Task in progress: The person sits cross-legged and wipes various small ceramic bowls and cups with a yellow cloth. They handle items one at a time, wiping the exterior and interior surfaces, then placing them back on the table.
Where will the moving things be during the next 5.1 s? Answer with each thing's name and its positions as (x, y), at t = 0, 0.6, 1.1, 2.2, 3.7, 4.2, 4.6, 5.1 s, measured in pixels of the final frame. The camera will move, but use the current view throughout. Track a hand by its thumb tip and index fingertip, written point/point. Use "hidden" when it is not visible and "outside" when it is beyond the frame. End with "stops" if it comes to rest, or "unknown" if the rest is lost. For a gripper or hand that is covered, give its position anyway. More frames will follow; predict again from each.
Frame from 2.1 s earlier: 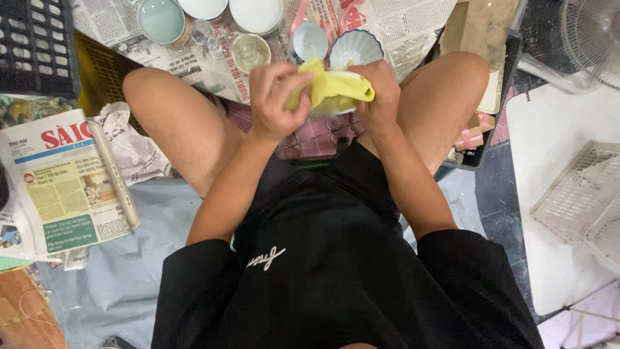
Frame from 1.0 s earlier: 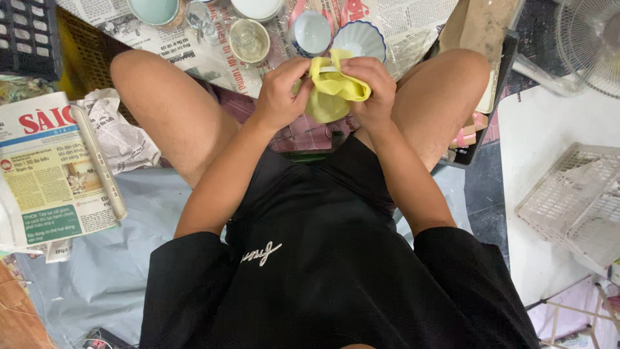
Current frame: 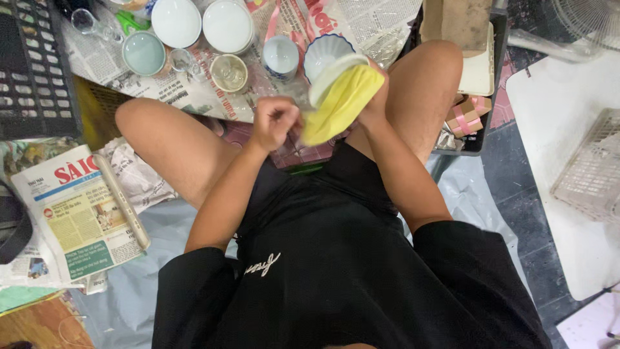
yellow cloth: (341, 103) (390, 59) (358, 71) (305, 10) (288, 57) (260, 128) (286, 131) (293, 138)
small white dish: (334, 78) (312, 75) (312, 66) hidden (328, 58) stops
orange patterned ceramic cup: hidden hidden hidden outside (262, 76) (251, 111) (272, 124) (267, 125)
left hand: (300, 107)/(300, 122) (302, 85)/(311, 102) (303, 93)/(314, 94) outside (266, 83)/(267, 53) (231, 103)/(264, 96) (259, 105)/(285, 118) (264, 129)/(272, 107)
right hand: (342, 80)/(346, 71) (442, 42)/(425, 41) (411, 51)/(404, 42) (358, 29)/(352, 40) (300, 62)/(295, 50) (288, 149)/(270, 140) (283, 144)/(275, 134) (281, 146)/(267, 125)

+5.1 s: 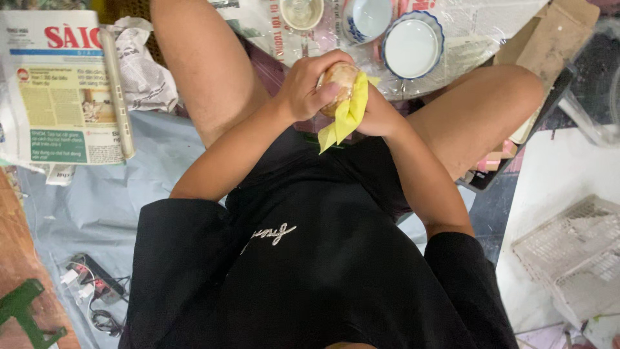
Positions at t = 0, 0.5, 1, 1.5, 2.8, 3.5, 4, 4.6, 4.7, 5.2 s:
yellow cloth: (348, 113) (365, 105) (347, 118) (367, 99) (310, 72) (334, 85) (335, 90) (341, 64) (342, 65) (349, 71)
orange patterned ceramic cup: (338, 85) (342, 91) (340, 95) (348, 82) (323, 34) (325, 54) (333, 52) (372, 42) (370, 40) (362, 41)
left hand: (340, 88)/(350, 68) (353, 116)/(355, 60) (345, 64)/(363, 94) (359, 105)/(358, 51) (329, 53)/(345, 27) (298, 23)/(344, 36) (314, 35)/(353, 26) (353, 71)/(365, 24) (349, 57)/(355, 18) (363, 71)/(368, 18)
right hand: (331, 116)/(328, 85) (344, 96)/(340, 75) (334, 124)/(337, 106) (356, 77)/(346, 66) (365, 95)/(349, 68) (332, 89)/(334, 79) (344, 84)/(340, 67) (371, 65)/(366, 57) (371, 67)/(368, 60) (366, 67)/(359, 60)

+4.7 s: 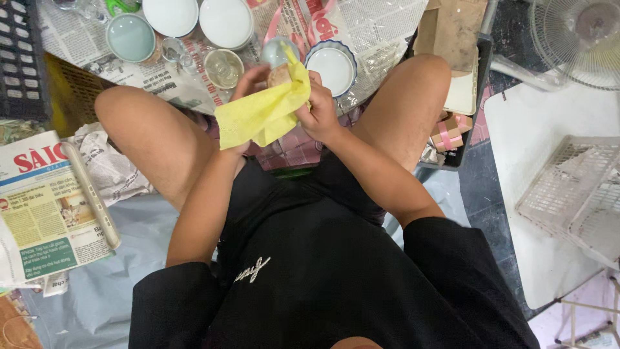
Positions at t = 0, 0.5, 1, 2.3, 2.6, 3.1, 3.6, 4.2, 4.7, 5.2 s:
yellow cloth: (266, 107) (275, 109) (274, 105) (274, 107) (275, 111) (276, 87) (261, 120) (266, 136) (255, 128) (262, 129)
orange patterned ceramic cup: (281, 80) (274, 82) (285, 77) (292, 78) (285, 79) (284, 66) (266, 85) (268, 89) (262, 84) (258, 86)
left hand: (268, 98)/(264, 67) (284, 105)/(272, 63) (277, 108)/(274, 66) (294, 104)/(295, 88) (288, 92)/(293, 72) (291, 113)/(278, 60) (247, 86)/(274, 69) (252, 94)/(273, 73) (259, 93)/(273, 70) (283, 107)/(266, 66)
right hand: (291, 99)/(286, 95) (287, 101)/(279, 97) (298, 96)/(292, 99) (296, 104)/(292, 98) (296, 103)/(288, 96) (305, 78)/(293, 76) (280, 118)/(275, 91) (282, 117)/(284, 104) (277, 117)/(275, 110) (273, 120)/(265, 93)

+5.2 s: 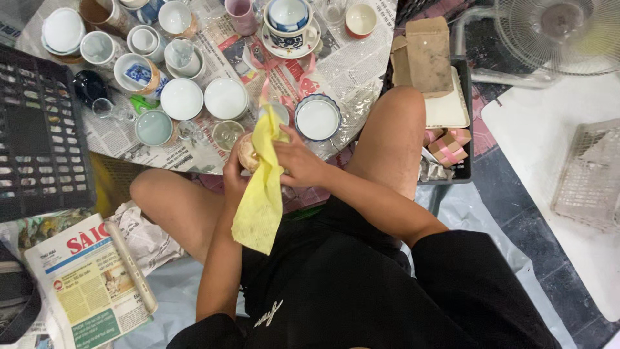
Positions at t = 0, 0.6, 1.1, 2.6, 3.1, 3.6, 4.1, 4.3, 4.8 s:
yellow cloth: (262, 186) (244, 188) (259, 206) (251, 168) (253, 186) (261, 194) (258, 189) (261, 197) (248, 198)
orange patterned ceramic cup: (249, 152) (242, 153) (240, 179) (271, 191) (241, 174) (252, 176) (249, 168) (254, 169) (241, 181)
left hand: (274, 165)/(253, 134) (235, 179)/(245, 153) (232, 191)/(252, 167) (254, 184)/(257, 162) (234, 188)/(243, 169) (227, 177)/(258, 158) (271, 178)/(240, 156) (272, 180)/(245, 160) (250, 191)/(257, 174)
right hand: (269, 176)/(258, 155) (264, 175)/(264, 170) (264, 188)/(262, 179) (275, 184)/(273, 180) (273, 190)/(262, 181) (272, 196)/(260, 183) (277, 171)/(265, 168) (279, 180)/(265, 170) (283, 194)/(259, 171)

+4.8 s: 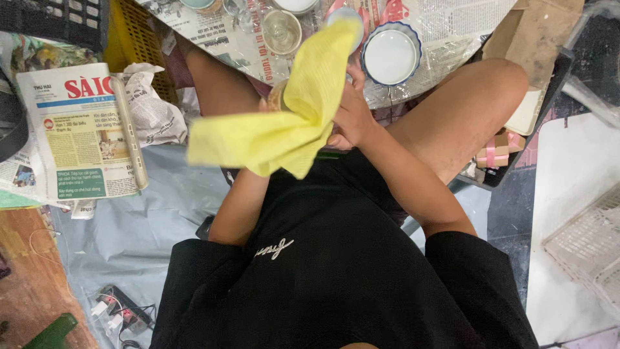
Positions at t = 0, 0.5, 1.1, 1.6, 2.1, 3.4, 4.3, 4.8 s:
yellow cloth: (286, 121) (299, 119) (263, 87) (271, 97) (322, 95) (325, 130) (268, 113) (257, 116)
orange patterned ceramic cup: (278, 98) (307, 127) hidden hidden hidden (311, 120) hidden hidden
left hand: (284, 114)/(297, 98) (294, 112)/(304, 102) (272, 107)/(295, 91) (291, 102)/(299, 80) (322, 116)/(319, 90) (318, 142)/(322, 90) (300, 124)/(295, 95) (293, 126)/(285, 95)
right hand: (326, 134)/(309, 95) (336, 123)/(323, 101) (303, 177)/(288, 147) (313, 117)/(311, 98) (329, 106)/(329, 107) (332, 141)/(309, 128) (290, 142)/(289, 124) (295, 136)/(288, 129)

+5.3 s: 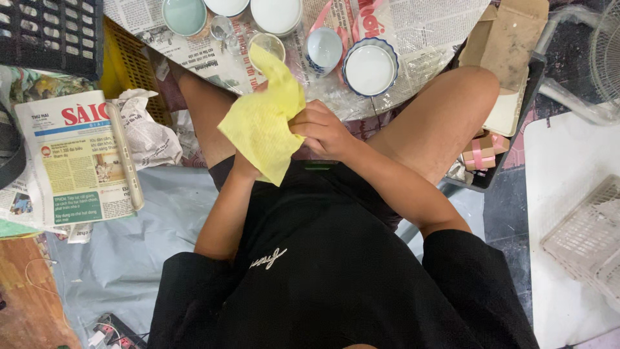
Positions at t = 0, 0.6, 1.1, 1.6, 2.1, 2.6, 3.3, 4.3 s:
yellow cloth: (264, 121) (280, 118) (278, 119) (280, 137) (264, 125) (282, 115) (293, 123) (282, 134)
left hand: (292, 141)/(277, 107) (299, 129)/(283, 96) (270, 138)/(261, 103) (249, 121)/(268, 110) (265, 129)/(269, 109) (282, 127)/(279, 101) (308, 143)/(298, 118) (306, 148)/(298, 115)
right hand: (294, 136)/(291, 129) (301, 128)/(297, 127) (297, 135)/(292, 128) (290, 151)/(287, 137) (290, 150)/(288, 138) (302, 130)/(302, 129) (317, 150)/(300, 133) (301, 155)/(291, 112)

